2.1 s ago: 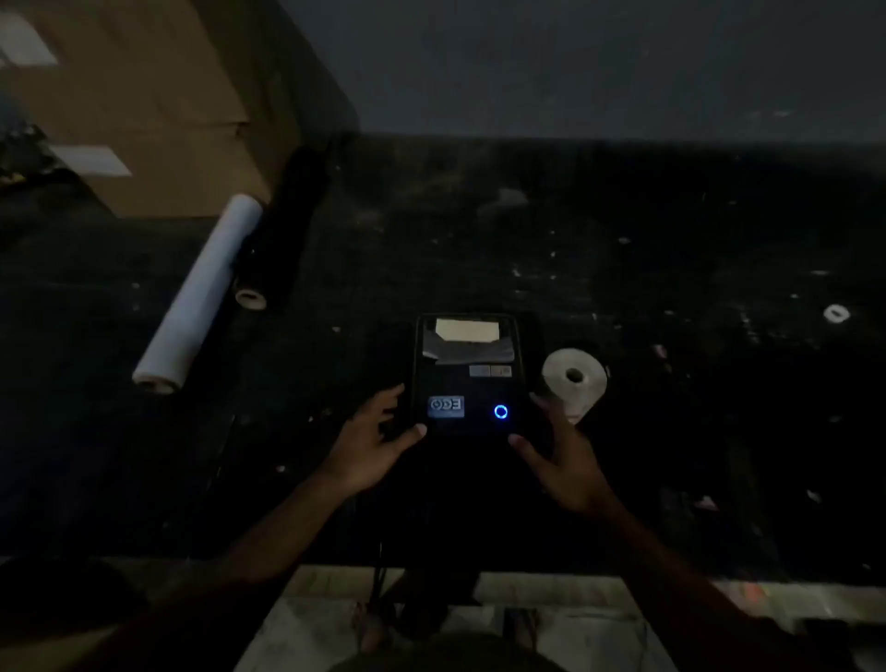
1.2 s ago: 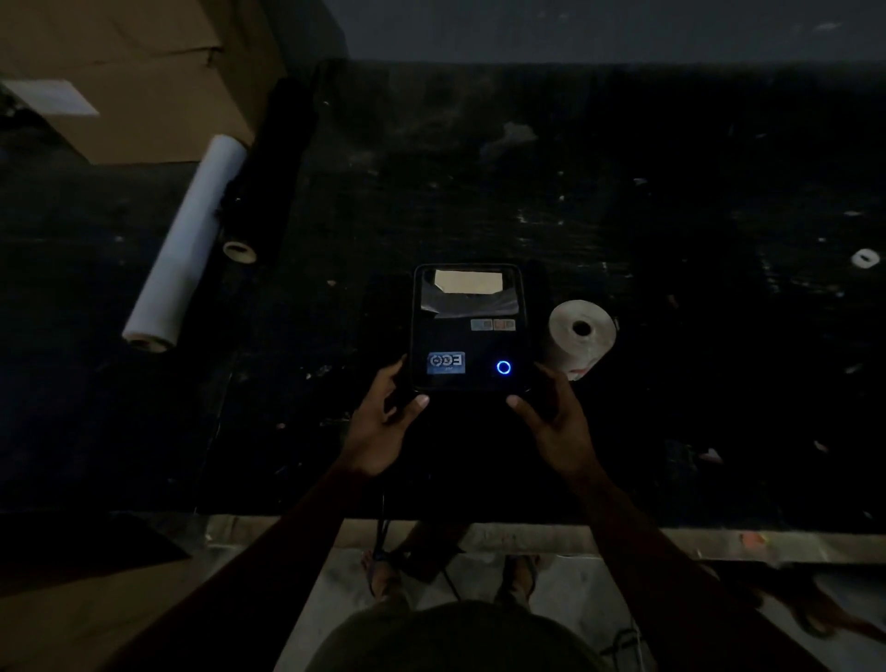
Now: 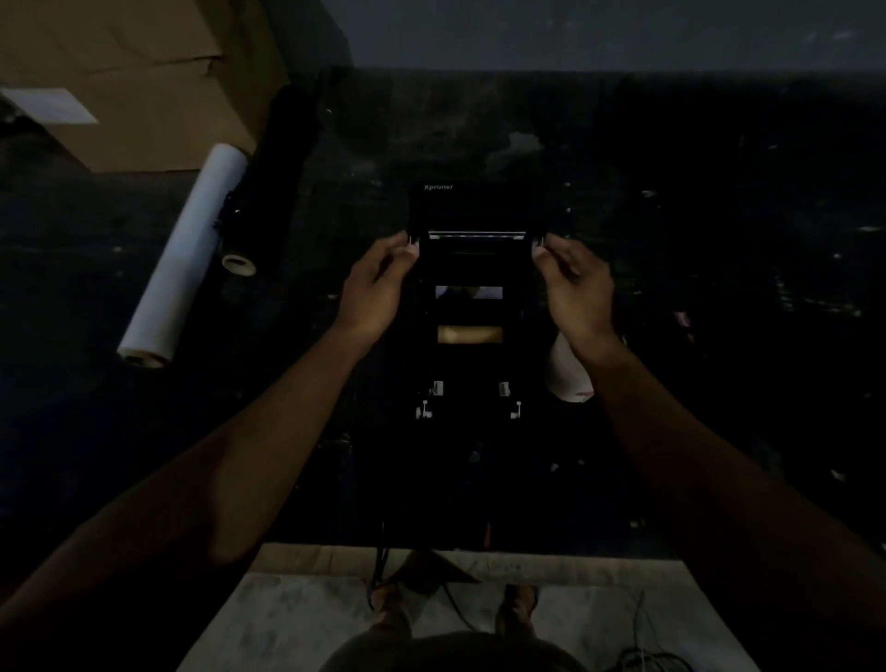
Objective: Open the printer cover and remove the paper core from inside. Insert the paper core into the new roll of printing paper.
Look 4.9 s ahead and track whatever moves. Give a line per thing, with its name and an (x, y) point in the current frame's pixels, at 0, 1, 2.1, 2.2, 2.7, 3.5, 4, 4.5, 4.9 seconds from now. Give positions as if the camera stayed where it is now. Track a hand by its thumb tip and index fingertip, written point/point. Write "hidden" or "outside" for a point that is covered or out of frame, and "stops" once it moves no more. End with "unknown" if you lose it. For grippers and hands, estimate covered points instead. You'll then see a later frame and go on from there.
brown cardboard core: (469, 334) (474, 309) (570, 432) (577, 434) (603, 455) (613, 462) (621, 452) stops
white printing paper roll: (570, 371) (570, 371) (570, 371) (570, 371) (570, 371) (570, 371) (604, 355) (579, 361) (586, 354)
black plastic spindle: hidden hidden (618, 451) (626, 454) (667, 490) (691, 465) hidden hidden hidden
black plastic roll guide: hidden (514, 298) (653, 455) (665, 455) hidden hidden hidden hidden hidden
black plastic roll guide: hidden (431, 300) (517, 416) (523, 418) (554, 432) (590, 423) hidden hidden hidden
small orange sticker: hidden hidden (603, 399) (603, 399) hidden hidden hidden (587, 398) (594, 372)
left hand: (411, 251)/(409, 238) (430, 314)/(436, 307) (539, 414)/(528, 402) (547, 417)/(537, 404) (575, 432)/(571, 423) (603, 439)/(588, 438) (657, 378)/(604, 329) (613, 391)/(585, 363) (608, 342)/(578, 341)
right hand: (536, 250)/(540, 242) (518, 313)/(515, 296) (640, 459)/(649, 445) (649, 446)/(659, 441) (706, 514)/(704, 498) (675, 459)/(683, 447) (676, 458)/(685, 449) (675, 459)/(685, 449) (684, 446)/(711, 434)

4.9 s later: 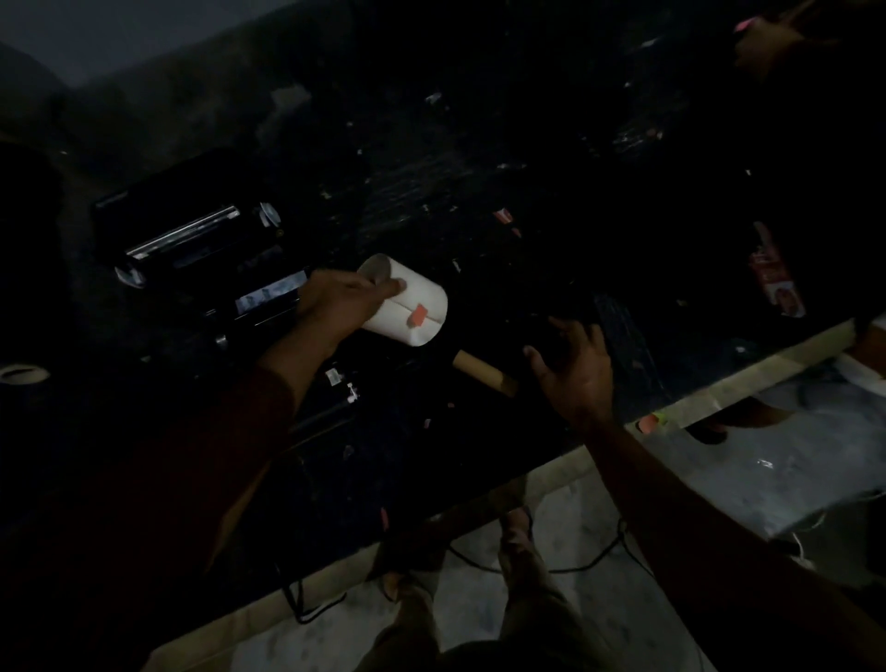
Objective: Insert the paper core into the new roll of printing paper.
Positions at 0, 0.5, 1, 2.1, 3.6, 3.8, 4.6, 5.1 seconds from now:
white printing paper roll: (404, 301) (397, 316) (381, 337) (342, 359) (309, 395) (315, 404) (315, 395) (318, 383)
black plastic spindle: hidden hidden hidden (555, 342) (355, 382) (363, 390) (362, 377) (368, 366)
black plastic roll guide: hidden hidden hidden hidden hidden hidden (535, 358) (386, 372)
small orange sticker: (417, 316) (389, 320) hidden (478, 385) stops
left hand: (406, 283)/(384, 294) (353, 303)/(354, 307) (332, 336)/(339, 338) (280, 369)/(307, 362) (248, 404)/(277, 392) (251, 411)/(278, 400) (247, 404)/(276, 390) (242, 396)/(283, 384)
right hand: (527, 348)/(552, 322) (394, 335)/(405, 304) (385, 344)/(382, 335) (537, 342)/(551, 332) (367, 394)/(361, 380) (414, 387)/(406, 376) (509, 364)/(524, 349) (397, 396)/(404, 347)

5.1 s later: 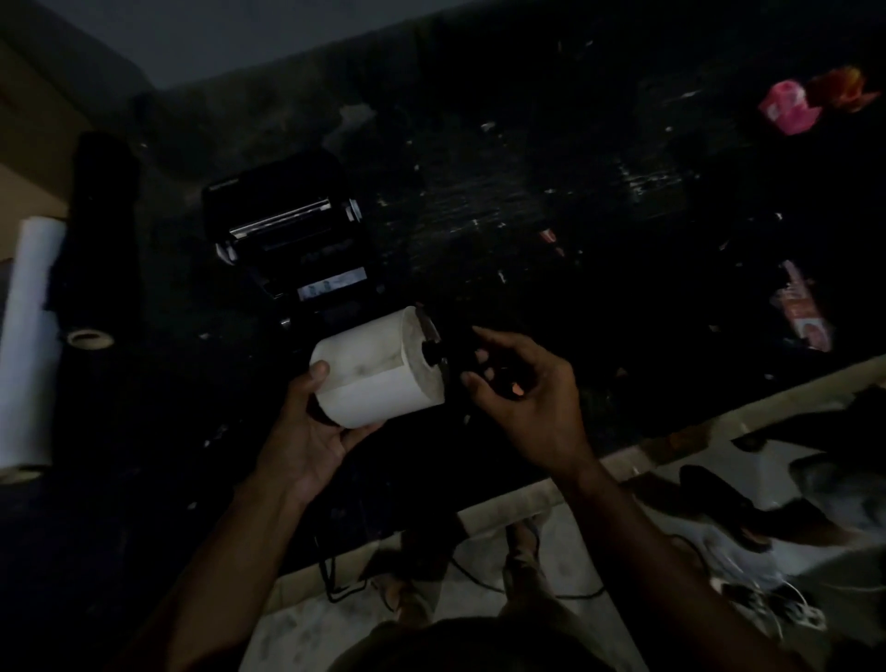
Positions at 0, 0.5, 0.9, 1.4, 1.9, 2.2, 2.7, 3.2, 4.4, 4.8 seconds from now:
white printing paper roll: (378, 367) (382, 369) (459, 339) (594, 309) (610, 338) (602, 346) (599, 355) (583, 361) (460, 362) (347, 386)
black plastic spindle: (433, 352) (476, 329) (510, 310) (553, 287) (571, 317) (558, 328) (554, 337) (540, 343) hidden hidden
black plastic roll guide: (458, 355) (436, 358) hidden hidden hidden hidden hidden hidden hidden (391, 356)
black plastic roll guide: hidden hidden hidden hidden hidden hidden (467, 394) (455, 374) (401, 367) (297, 407)
left hand: (327, 364)/(352, 362) (337, 362)/(351, 359) (434, 321)/(411, 331) (493, 419)/(486, 398) (483, 408)/(473, 397) (481, 409)/(481, 382) (484, 429)/(476, 411) (460, 391)/(446, 358) (404, 363)/(408, 348) (316, 411)/(319, 394)
right hand: (467, 377)/(476, 334) (448, 379)/(445, 348) (491, 327)/(496, 348) (657, 314)/(616, 305) (671, 346)/(629, 334) (655, 342)/(617, 342) (655, 356)/(615, 352) (637, 360)/(593, 356) (491, 349)/(504, 368) (361, 375)/(392, 360)

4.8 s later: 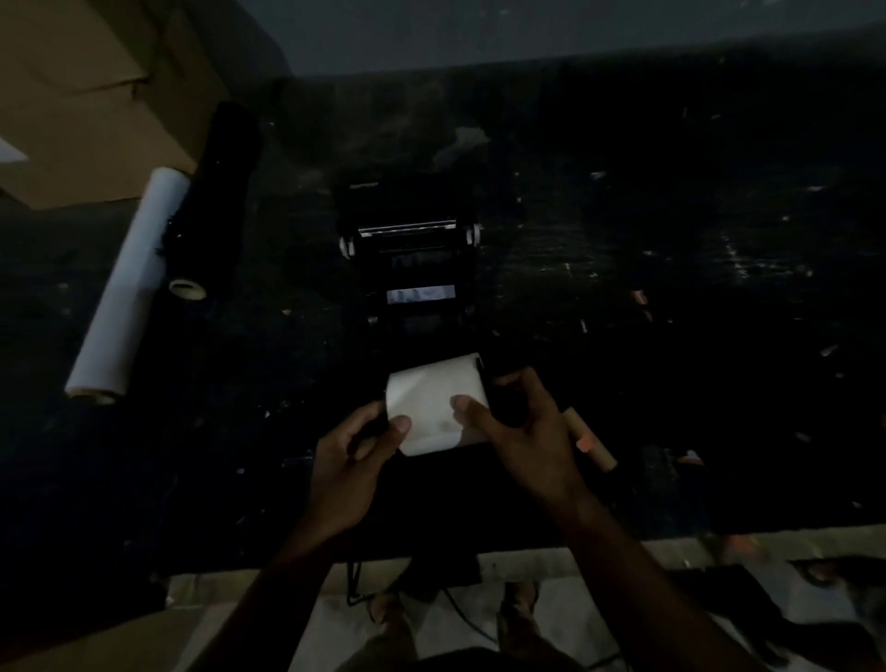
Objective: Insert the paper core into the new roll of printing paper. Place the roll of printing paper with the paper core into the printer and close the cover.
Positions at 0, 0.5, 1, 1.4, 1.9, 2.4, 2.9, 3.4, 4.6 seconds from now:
white printing paper roll: (438, 405) (420, 325) (418, 325) (420, 329) (419, 333) (421, 336) stops
black plastic roll guide: (486, 387) (467, 324) (462, 325) (462, 329) hidden hidden hidden hidden hidden
black plastic roll guide: (386, 413) (379, 333) (382, 334) (385, 337) hidden hidden hidden hidden hidden
left hand: (401, 421)/(405, 404) (394, 341)/(381, 319) (395, 342)/(382, 320) (399, 348)/(388, 327) (395, 358)/(391, 358) (398, 368)/(392, 369) (396, 385)/(391, 383) (398, 383)/(395, 381) (407, 417)/(409, 416)
right hand: (460, 399)/(485, 390) (446, 334)/(461, 317) (440, 330)/(453, 318) (448, 338)/(460, 341) (455, 354)/(463, 352) (456, 361)/(460, 357) (457, 378)/(468, 366) (457, 379)/(460, 374) (441, 427)/(449, 421)

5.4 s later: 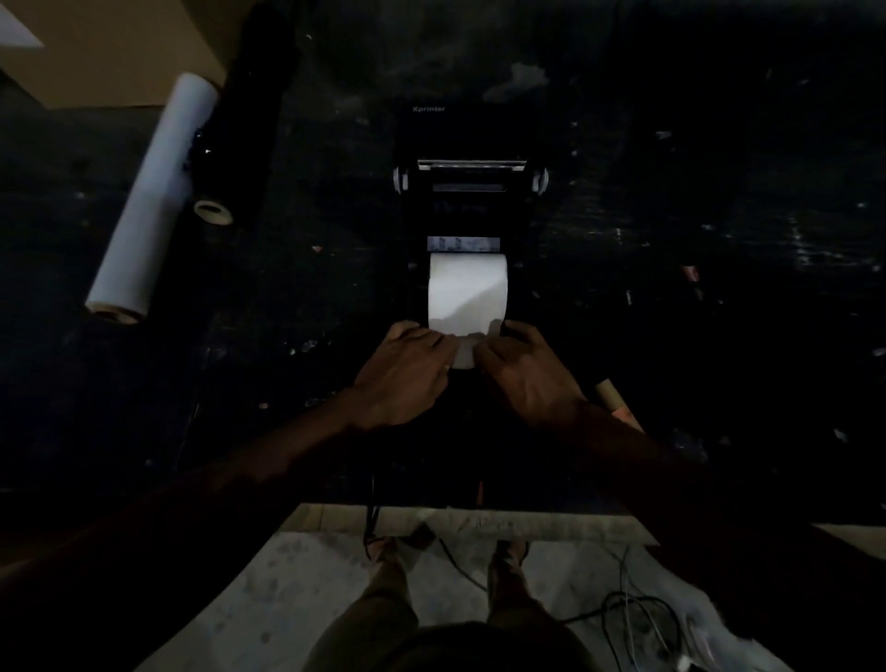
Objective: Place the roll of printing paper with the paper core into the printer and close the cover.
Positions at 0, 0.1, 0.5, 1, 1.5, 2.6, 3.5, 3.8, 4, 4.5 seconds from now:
black label printer with hinged cover: (471, 170) (471, 170) (471, 170) (473, 172) (469, 237) (468, 307) stops
left hand: (441, 363)/(443, 353) (442, 369)/(443, 359) (439, 398)/(438, 386) (391, 173)/(382, 166) (399, 225)/(396, 222) (418, 377)/(398, 324) stops
right hand: (490, 369)/(489, 368) (491, 378)/(490, 376) (495, 412)/(493, 397) (559, 138)/(550, 175) (549, 203)/(551, 236) (511, 378)/(542, 335) stops

